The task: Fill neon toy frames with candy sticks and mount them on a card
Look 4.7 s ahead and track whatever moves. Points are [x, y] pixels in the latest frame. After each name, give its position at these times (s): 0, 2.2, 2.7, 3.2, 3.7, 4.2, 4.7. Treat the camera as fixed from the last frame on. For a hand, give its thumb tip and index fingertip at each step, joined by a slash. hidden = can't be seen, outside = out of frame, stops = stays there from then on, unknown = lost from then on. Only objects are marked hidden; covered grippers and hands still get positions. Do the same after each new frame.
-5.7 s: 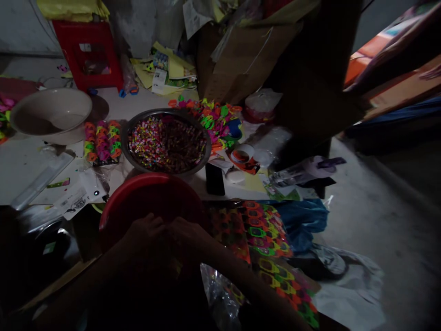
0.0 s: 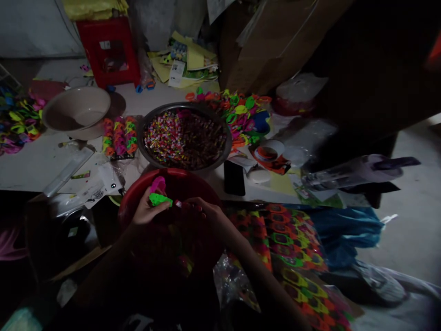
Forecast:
pink toy frame: [158, 186] hidden hidden [116, 196] [145, 201] [142, 207] [147, 209]
handful of candy sticks: [191, 207] hidden hidden [266, 135] [184, 200] [179, 206] [181, 214]

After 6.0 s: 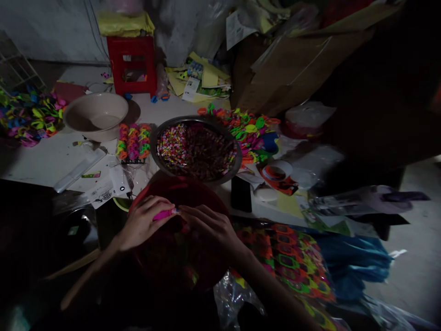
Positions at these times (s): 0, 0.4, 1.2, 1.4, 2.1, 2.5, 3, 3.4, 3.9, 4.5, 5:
pink toy frame: [164, 214] [164, 226] hidden hidden hidden hidden hidden hidden hidden hidden hidden
pink toy frame: hidden hidden hidden hidden [164, 210] [173, 206] [182, 205] [174, 209] [171, 203] [171, 206] [168, 203]
pink toy frame: hidden hidden hidden hidden [158, 212] [159, 219] [163, 223] [163, 226] [163, 223] [160, 216] [165, 220]
handful of candy sticks: hidden [192, 227] [230, 203] [221, 204] [193, 214] [189, 207] [197, 204] [196, 206] [197, 213] [194, 216] [187, 219]
left hand: [170, 215]/[175, 208] [174, 232]/[175, 225] [168, 246]/[171, 227] [167, 234]/[168, 220] [170, 210]/[168, 205] [163, 204]/[166, 200] [176, 215]/[173, 202] [177, 211]/[178, 206] [174, 207]/[175, 199] [176, 213]/[172, 200] [175, 208]/[171, 200]
right hand: [189, 227]/[177, 215] [194, 234]/[181, 233] [220, 201]/[216, 198] [215, 209]/[208, 203] [184, 220]/[183, 216] [179, 214]/[180, 206] [186, 206]/[192, 210] [186, 214]/[190, 211] [192, 217]/[184, 209] [198, 220]/[186, 211] [191, 224]/[180, 215]

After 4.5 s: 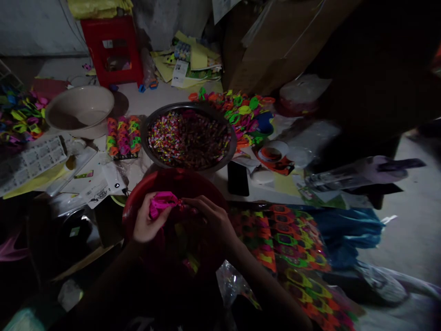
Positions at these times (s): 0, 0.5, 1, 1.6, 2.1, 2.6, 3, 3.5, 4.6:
pink toy frame: [165, 200] [161, 197] [163, 202] [164, 205] [169, 197] [168, 218] [260, 103] [251, 96] hidden
handful of candy sticks: [189, 208] [181, 212] [183, 212] [185, 215] [197, 208] [193, 221] [280, 120] [285, 110] [180, 200]
left hand: [170, 207]/[165, 194] [168, 202]/[164, 194] [170, 207]/[163, 200] [170, 210]/[165, 206] [177, 212]/[171, 189] [182, 233]/[174, 221] [168, 209]/[161, 199] [160, 196]/[163, 200] [163, 208]/[166, 195]
right hand: [193, 211]/[179, 203] [186, 216]/[174, 209] [189, 217]/[175, 212] [174, 223]/[184, 227] [185, 217]/[186, 211] [184, 236]/[182, 234] [263, 122]/[267, 126] [270, 108]/[278, 113] [173, 207]/[169, 194]

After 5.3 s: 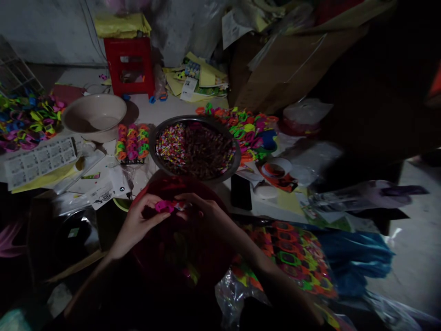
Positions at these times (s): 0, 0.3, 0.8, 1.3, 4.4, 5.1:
left hand: [168, 212]/[164, 203] [171, 211]/[169, 199] [170, 211]/[171, 198] [169, 213]/[176, 199] [170, 234]/[171, 224] unknown
right hand: [180, 215]/[175, 202] [194, 211]/[180, 208] [195, 211]/[179, 204] [196, 214]/[184, 210] [214, 192]/[210, 191] unknown

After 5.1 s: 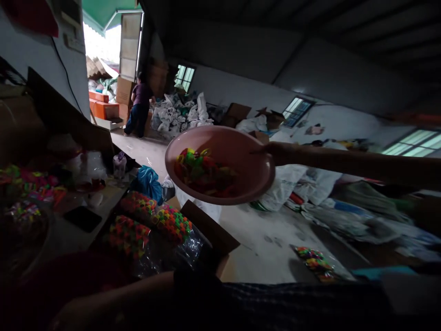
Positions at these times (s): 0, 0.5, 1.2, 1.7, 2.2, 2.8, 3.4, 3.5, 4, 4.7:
pink toy frame: hidden hidden [73, 285] [70, 284] [67, 299] hidden hidden hidden hidden hidden
green toy frame: hidden hidden [36, 291] [23, 307] hidden hidden hidden hidden hidden hidden
orange toy frame: hidden hidden [15, 305] outside outside hidden hidden hidden hidden hidden

